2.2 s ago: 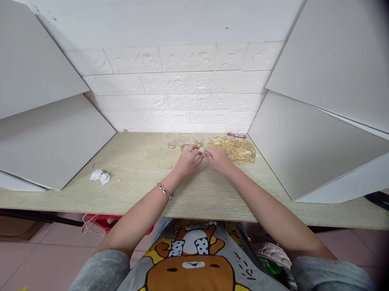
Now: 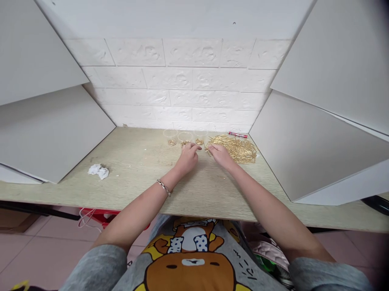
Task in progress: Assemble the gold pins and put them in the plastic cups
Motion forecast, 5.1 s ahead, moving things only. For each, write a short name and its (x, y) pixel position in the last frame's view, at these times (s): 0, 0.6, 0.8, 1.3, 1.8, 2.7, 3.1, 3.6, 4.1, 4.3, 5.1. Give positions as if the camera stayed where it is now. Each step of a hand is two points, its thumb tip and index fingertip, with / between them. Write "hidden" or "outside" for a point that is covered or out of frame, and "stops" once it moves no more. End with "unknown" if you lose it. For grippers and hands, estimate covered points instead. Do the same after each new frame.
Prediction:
thin gold pin: (207, 150) (204, 153) (203, 154) (203, 154) (203, 155) (200, 156) (200, 157) (200, 156) (199, 156) (200, 156) (203, 147)
left hand: (193, 154)/(202, 150) (193, 156)/(200, 156) (193, 158)/(198, 157) (194, 160)/(199, 159) (194, 147)/(197, 144) (167, 146)/(170, 142) unknown
right hand: (209, 146)/(212, 154) (205, 154)/(207, 161) (205, 156)/(206, 162) (206, 157)/(205, 162) (205, 157)/(205, 162) (201, 156)/(204, 163) (201, 157)/(203, 163) (200, 157)/(202, 163) (200, 158)/(203, 163) (200, 157)/(203, 163) (204, 148)/(202, 148)

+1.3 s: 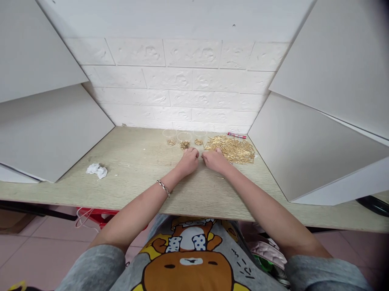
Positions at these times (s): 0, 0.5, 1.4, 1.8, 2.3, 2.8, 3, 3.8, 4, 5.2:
left hand: (193, 160)/(198, 159) (193, 147)/(196, 144) (166, 146)/(169, 142) unknown
right hand: (205, 157)/(204, 162) (204, 157)/(204, 162) (200, 156)/(204, 163) (200, 157)/(202, 163) (200, 157)/(202, 163) (200, 158)/(202, 163) (200, 157)/(202, 163) (203, 148)/(201, 148) (202, 149)/(200, 151) (204, 147)/(204, 149)

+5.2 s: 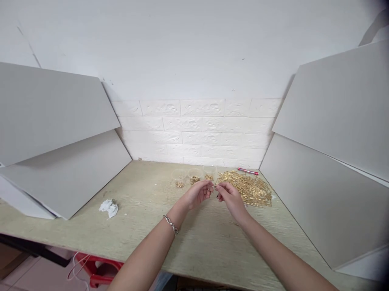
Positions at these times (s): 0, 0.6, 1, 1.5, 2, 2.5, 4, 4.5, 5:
left hand: (210, 182)/(213, 186) (215, 188)/(215, 184) (217, 190)/(219, 185) (218, 191)/(221, 188) (217, 188)/(220, 187) (217, 187)/(218, 189) (217, 189)/(219, 188) (218, 192)/(215, 192) (215, 192)/(216, 193)

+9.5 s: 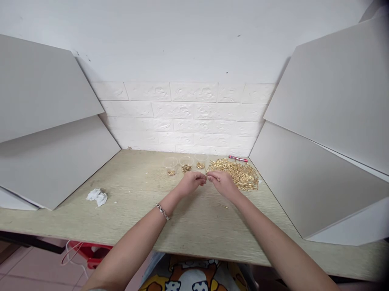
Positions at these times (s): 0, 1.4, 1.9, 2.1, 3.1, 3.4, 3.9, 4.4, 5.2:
left hand: (205, 181)/(206, 185) (207, 173)/(208, 175) (203, 168)/(206, 170) (202, 167)/(205, 171) (208, 177)/(209, 180) (207, 180)/(208, 183) (198, 178)/(205, 176) (200, 182)/(212, 173) (200, 183)/(212, 175)

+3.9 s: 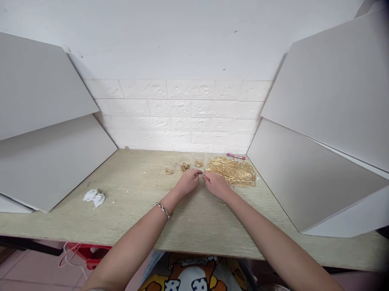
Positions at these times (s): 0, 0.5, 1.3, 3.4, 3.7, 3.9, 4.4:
left hand: (196, 176)/(203, 174) (198, 180)/(210, 171) (198, 181)/(211, 173) (168, 171)/(166, 171) (168, 173)/(165, 173) (167, 172)/(163, 172) (163, 165)/(159, 171)
right hand: (204, 177)/(205, 182) (204, 178)/(201, 180) (205, 180)/(201, 182) (219, 168)/(216, 162) stops

